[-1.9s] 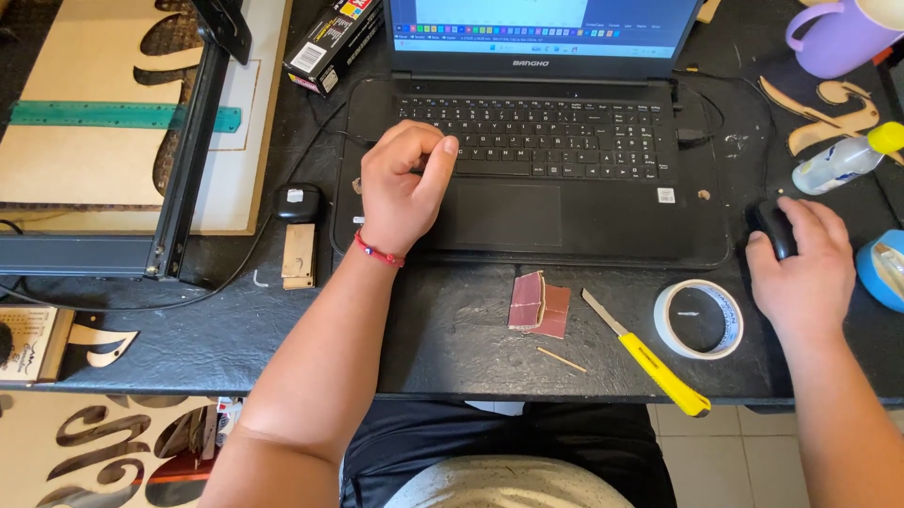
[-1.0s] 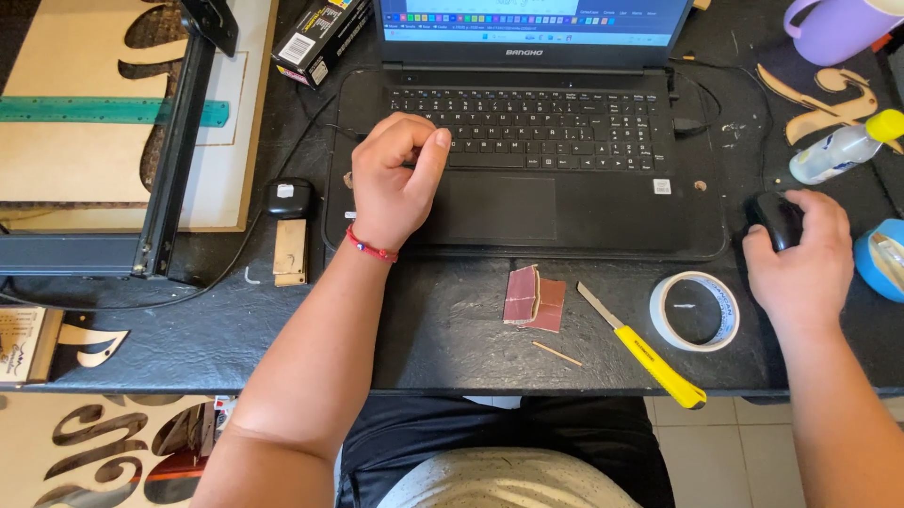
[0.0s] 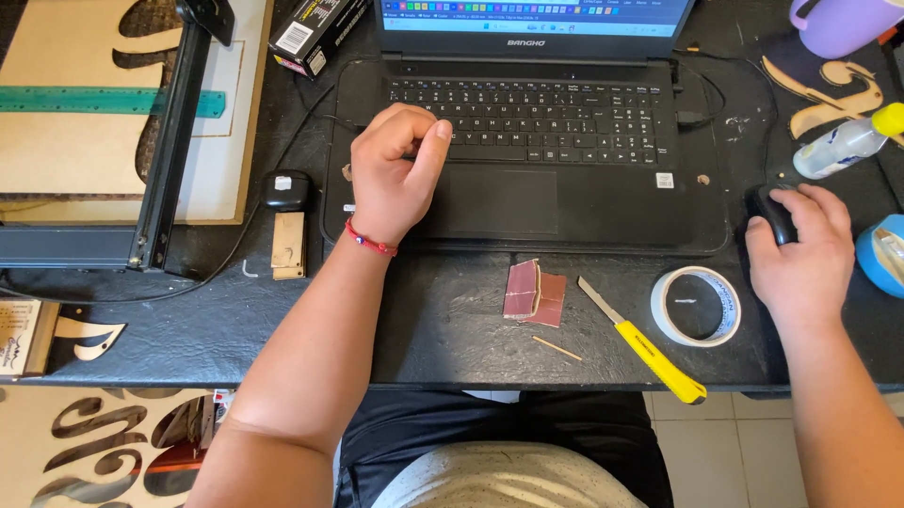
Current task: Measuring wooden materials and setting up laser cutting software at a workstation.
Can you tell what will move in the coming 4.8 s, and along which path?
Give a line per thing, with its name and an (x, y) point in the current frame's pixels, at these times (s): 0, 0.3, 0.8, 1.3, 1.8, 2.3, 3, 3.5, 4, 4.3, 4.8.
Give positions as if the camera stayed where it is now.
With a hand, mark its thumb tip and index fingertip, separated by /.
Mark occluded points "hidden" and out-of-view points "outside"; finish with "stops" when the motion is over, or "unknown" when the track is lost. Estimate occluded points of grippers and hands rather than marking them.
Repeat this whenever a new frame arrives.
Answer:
left hand: (441, 123)/(431, 157) (440, 123)/(430, 159) (440, 125)/(428, 161) (440, 124)/(427, 162) (438, 127)/(427, 160) (415, 116)/(425, 131) (451, 131)/(409, 174) (453, 132)/(414, 177) stops

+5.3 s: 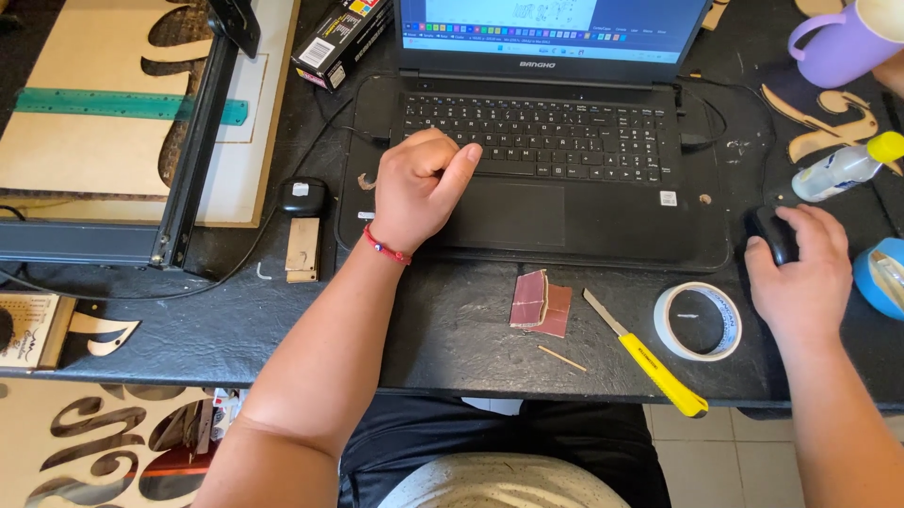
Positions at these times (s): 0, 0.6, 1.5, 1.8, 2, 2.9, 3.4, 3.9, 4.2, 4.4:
left hand: (473, 147)/(435, 187) (473, 148)/(437, 186) (474, 148)/(436, 186) (473, 147)/(437, 187) (474, 148)/(437, 188) (471, 147)/(446, 180) (468, 144)/(463, 150) (471, 152)/(454, 167) stops

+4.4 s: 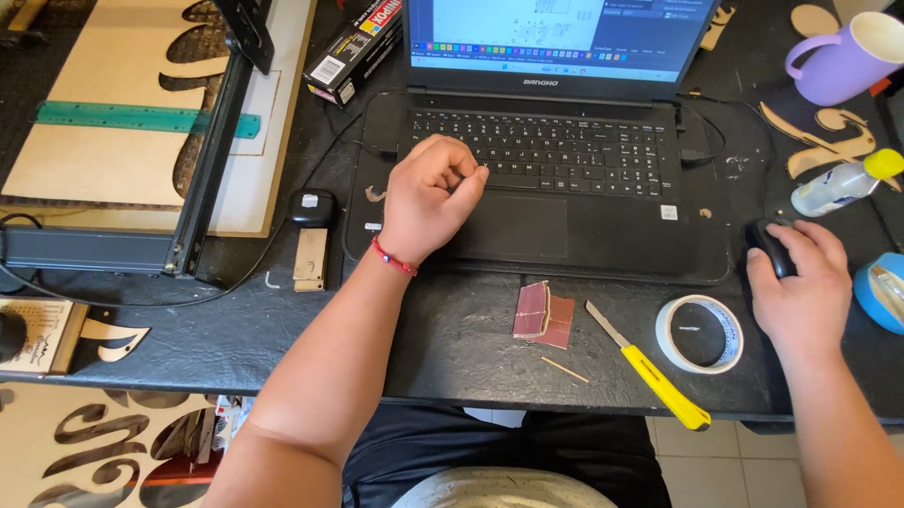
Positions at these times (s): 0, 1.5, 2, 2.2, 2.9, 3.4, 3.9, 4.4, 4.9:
right hand: (760, 251)/(774, 227) (760, 249)/(774, 226) (762, 254)/(783, 221) (763, 253)/(778, 225) (760, 253)/(777, 225) (763, 252)/(794, 226) (759, 256)/(780, 218) (758, 255)/(772, 226) (757, 255)/(771, 226)

